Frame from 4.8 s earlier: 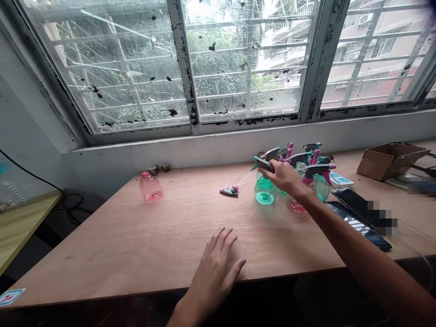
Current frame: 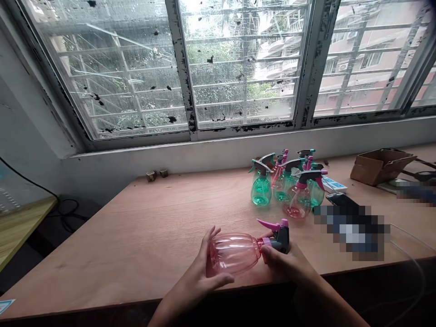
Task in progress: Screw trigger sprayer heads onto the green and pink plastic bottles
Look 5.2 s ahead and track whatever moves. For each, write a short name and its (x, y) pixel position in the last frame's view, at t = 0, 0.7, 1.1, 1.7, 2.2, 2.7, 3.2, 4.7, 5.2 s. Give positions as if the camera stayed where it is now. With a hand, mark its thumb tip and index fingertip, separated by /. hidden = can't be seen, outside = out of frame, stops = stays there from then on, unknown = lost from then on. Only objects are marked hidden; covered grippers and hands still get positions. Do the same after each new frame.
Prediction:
left hand: (231, 274)/(215, 226) (230, 277)/(216, 227) (234, 281)/(214, 225) (226, 262)/(217, 228) (220, 253)/(217, 228) (222, 259)/(214, 229) (225, 263)/(214, 226) (233, 283)/(215, 226) (235, 286)/(215, 225)

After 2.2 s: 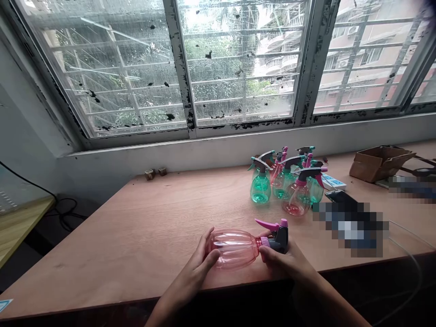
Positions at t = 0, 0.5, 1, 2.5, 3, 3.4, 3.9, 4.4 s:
pink plastic bottle: (233, 248) (235, 253) (234, 253) (235, 253) (236, 253) (236, 252) (237, 254) (239, 255)
left hand: (220, 251)/(216, 226) (221, 257)/(213, 227) (224, 261)/(213, 224) (233, 281)/(214, 224) (234, 284)/(214, 224) (232, 279)/(213, 222) (233, 277)/(222, 232) (237, 286)/(223, 232)
right hand: (259, 245)/(261, 242) (259, 246)/(261, 244) (260, 247)/(262, 243) (261, 243)/(263, 244) (261, 242)/(263, 245) (261, 241)/(263, 244) (261, 241)/(265, 250) (265, 238)/(263, 242)

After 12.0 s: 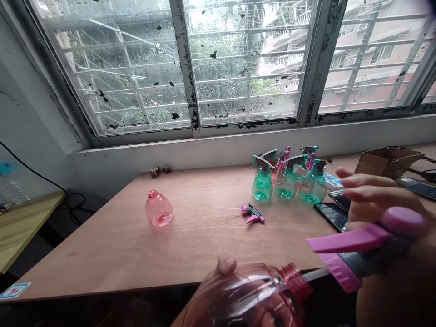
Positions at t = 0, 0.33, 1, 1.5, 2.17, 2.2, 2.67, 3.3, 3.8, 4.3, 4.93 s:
pink plastic bottle: hidden (176, 228) (144, 211) (129, 207) stops
pink and grey sprayer head: hidden (304, 179) (279, 216) stops
green plastic bottle: (262, 186) (262, 186) (261, 185) (261, 197) (234, 231) (236, 233) (246, 236) (188, 237) (158, 211) (153, 208) (153, 208)
green and grey sprayer head: (263, 163) (263, 163) (260, 159) (249, 184) (229, 205) (236, 208) (272, 202) (309, 189) (263, 208) stops
green plastic bottle: (313, 188) (313, 188) (313, 188) (313, 188) (313, 188) (313, 188) (313, 188) (313, 188) (313, 188) (310, 191) (282, 312)
green and grey sprayer head: (319, 166) (319, 166) (319, 166) (319, 166) (319, 166) (319, 166) (319, 166) (319, 166) (319, 166) (324, 167) (343, 283)

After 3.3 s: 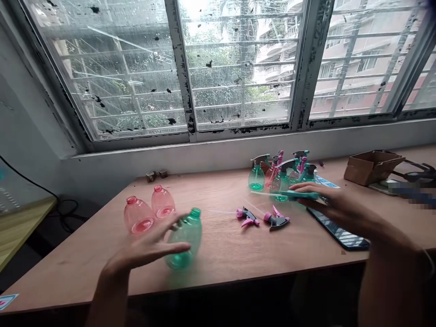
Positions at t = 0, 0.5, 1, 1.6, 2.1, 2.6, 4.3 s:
green plastic bottle: (184, 242) (154, 217) (147, 204) stops
green and grey sprayer head: (296, 193) (250, 212) stops
green plastic bottle: (305, 184) (305, 184) (297, 195) (269, 306) (211, 249) (181, 205) (176, 204)
green and grey sprayer head: (309, 170) (309, 170) (312, 172) (322, 278) (291, 196) hidden (249, 212)
green and grey sprayer head: (287, 165) (287, 165) (287, 165) (287, 165) (287, 165) (287, 165) (292, 187)
left hand: (185, 243)/(190, 214) (159, 213)/(146, 192) (194, 212)/(182, 183) outside/(289, 279) (207, 249)/(221, 221) (188, 207)/(179, 191) unknown
right hand: (301, 202)/(291, 198) (280, 185)/(268, 174) (303, 166)/(309, 166) (315, 263)/(314, 275) (298, 205)/(292, 196) unknown

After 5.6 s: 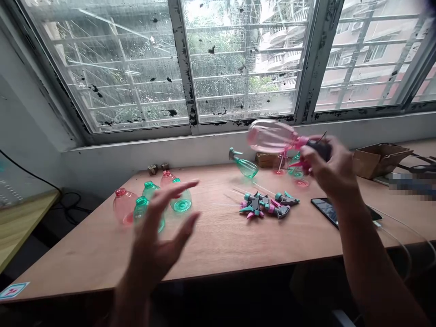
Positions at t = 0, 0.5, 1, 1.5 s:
pink plastic bottle: (271, 137) (235, 231) (194, 224) (163, 218)
pink and grey sprayer head: (315, 151) (270, 214) (274, 202) (276, 195)
left hand: (201, 213)/(192, 185) (240, 244)/(240, 210) unknown
right hand: (286, 159)/(284, 174) (262, 221)/(261, 219) unknown

